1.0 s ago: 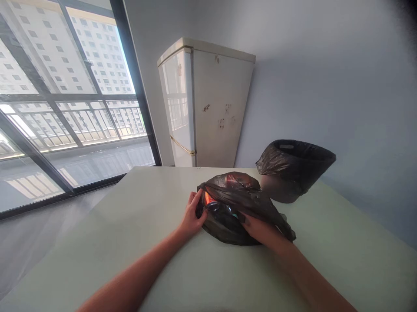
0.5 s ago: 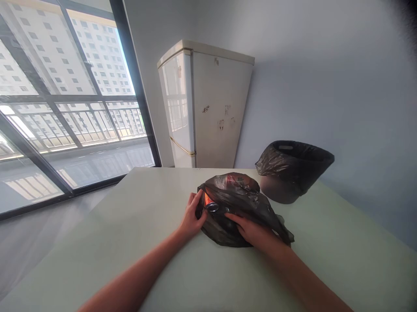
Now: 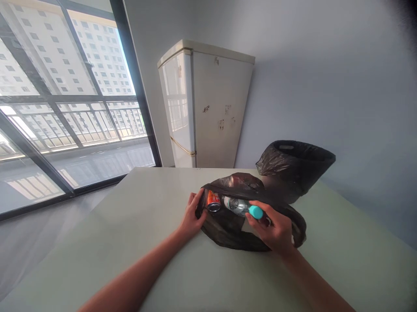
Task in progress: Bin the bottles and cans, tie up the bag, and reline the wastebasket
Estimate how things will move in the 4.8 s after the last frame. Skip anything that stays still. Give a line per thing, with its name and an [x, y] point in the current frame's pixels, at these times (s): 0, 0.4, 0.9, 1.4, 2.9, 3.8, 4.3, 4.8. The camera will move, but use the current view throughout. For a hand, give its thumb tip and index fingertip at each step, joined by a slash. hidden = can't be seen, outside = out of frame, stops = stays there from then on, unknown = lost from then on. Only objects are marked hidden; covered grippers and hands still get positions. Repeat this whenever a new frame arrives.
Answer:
black plastic bag: [242, 217] [234, 218] [243, 216] stops
clear bottle with teal cap: [241, 207] [240, 201] [222, 205] [201, 181] [151, 177] stops
orange soda can: hidden hidden [231, 218] [231, 218] [229, 213] [230, 212] [227, 218] [221, 223]
left hand: [206, 209]/[204, 189] [206, 207]/[207, 193] [203, 207]/[193, 186] [193, 195]/[184, 184] [190, 200]/[192, 201] [189, 199]/[192, 202] [207, 225]/[211, 205] [216, 232]/[218, 207]
right hand: [248, 214]/[250, 208] [277, 202]/[273, 200] [251, 211]/[248, 201] [242, 215]/[240, 197] [234, 225]/[232, 219] [240, 215]/[235, 217] [245, 210]/[246, 214] [235, 218]/[236, 222]

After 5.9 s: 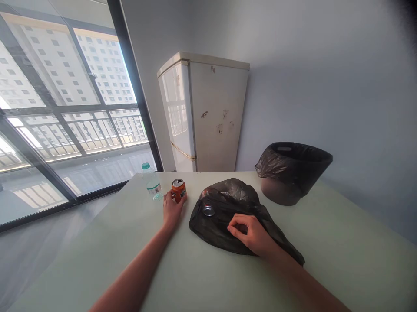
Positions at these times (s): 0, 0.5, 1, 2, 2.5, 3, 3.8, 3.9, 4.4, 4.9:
black plastic bag: [236, 213] [239, 215] [240, 215] [243, 220] [240, 214] [237, 215] stops
clear bottle with teal cap: hidden [245, 202] [249, 209] [214, 227] [189, 210] [183, 205] [192, 212] stops
orange soda can: [208, 207] [208, 207] [208, 207] [208, 207] [208, 207] [208, 207] hidden hidden hidden [239, 222]
left hand: [185, 195]/[176, 191] [190, 202]/[187, 209] [199, 208]/[192, 218] [196, 222]/[211, 229] [182, 215]/[199, 198] [174, 194]/[191, 192] [191, 197]/[203, 205] [191, 198]/[202, 206] [191, 197]/[200, 205] [190, 196]/[199, 202]
right hand: [228, 226]/[233, 235] [250, 206]/[245, 196] [253, 212]/[259, 215] [241, 211]/[237, 208] [236, 220]/[242, 230] [230, 230]/[219, 219] [227, 225]/[223, 218] [228, 225]/[224, 219] [232, 217]/[224, 201] [234, 225]/[231, 214]

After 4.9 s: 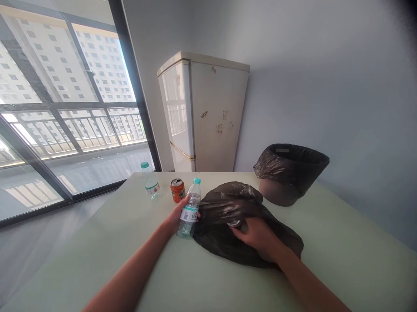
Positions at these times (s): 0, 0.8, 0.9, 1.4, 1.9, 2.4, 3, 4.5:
orange soda can: [237, 222] [239, 214] [240, 212] [240, 213] [239, 213] [238, 213] [237, 210] [245, 228]
right hand: [232, 225]/[230, 214] [256, 216]/[244, 207] [253, 223]/[241, 207] [248, 231]/[236, 208] [247, 230]/[235, 208] [246, 231]/[234, 209] [247, 226]/[234, 214] [248, 257]/[232, 225]

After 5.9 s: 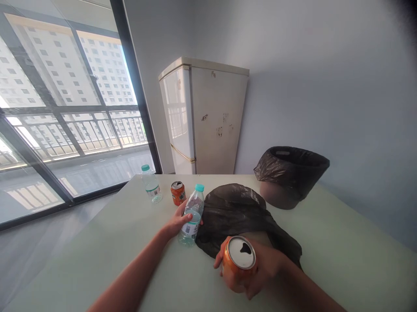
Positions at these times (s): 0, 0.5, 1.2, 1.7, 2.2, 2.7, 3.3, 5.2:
clear bottle with teal cap: [192, 217] [190, 219] [191, 219] [189, 217] [183, 212] [172, 199] [142, 197] [124, 216]
orange soda can: [238, 263] [226, 282] [216, 274] [208, 266] [204, 266] [204, 267] [174, 233] [173, 229]
left hand: [192, 215]/[199, 203] [189, 236]/[201, 206] [189, 246]/[202, 229] [184, 244]/[202, 218] [170, 223]/[194, 216] [160, 209]/[182, 202] [131, 196]/[147, 187] unknown
right hand: outside/[220, 264] outside/[216, 279] outside/[208, 267] [219, 303]/[208, 260] [212, 298]/[207, 263] [211, 297]/[206, 263] [174, 251]/[179, 233] [115, 224]/[124, 206]

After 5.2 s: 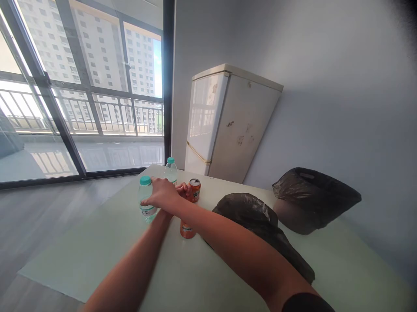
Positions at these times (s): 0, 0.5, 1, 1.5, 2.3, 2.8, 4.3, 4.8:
black plastic bag: [251, 218] [251, 218] [251, 218] [251, 218] [251, 218] [251, 218] [270, 241] [271, 251]
right hand: [141, 205]/[150, 190] [146, 212]/[154, 189] [207, 205]/[204, 187] [319, 200]/[322, 200] [319, 211]/[347, 199] [317, 212]/[338, 201] [272, 223]/[271, 232] [275, 227]/[275, 233]

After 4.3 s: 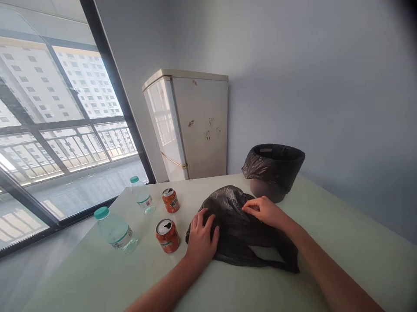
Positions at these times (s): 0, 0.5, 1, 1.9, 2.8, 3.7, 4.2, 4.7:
black plastic bag: [237, 227] [241, 235] [243, 238] [248, 229] [242, 226] [245, 231] [234, 247] [236, 259]
left hand: [215, 227]/[217, 221] [212, 234]/[217, 223] [215, 236]/[221, 225] [214, 220]/[213, 220] [210, 218]/[209, 212] [199, 213]/[206, 215] [215, 227]/[213, 220] [221, 230]/[220, 237]
right hand: [243, 206]/[246, 214] [246, 210]/[249, 215] [246, 214]/[244, 205] [257, 191]/[255, 187] [257, 195]/[254, 191] [260, 203]/[255, 203] [229, 252]/[217, 229] [225, 239]/[215, 213]

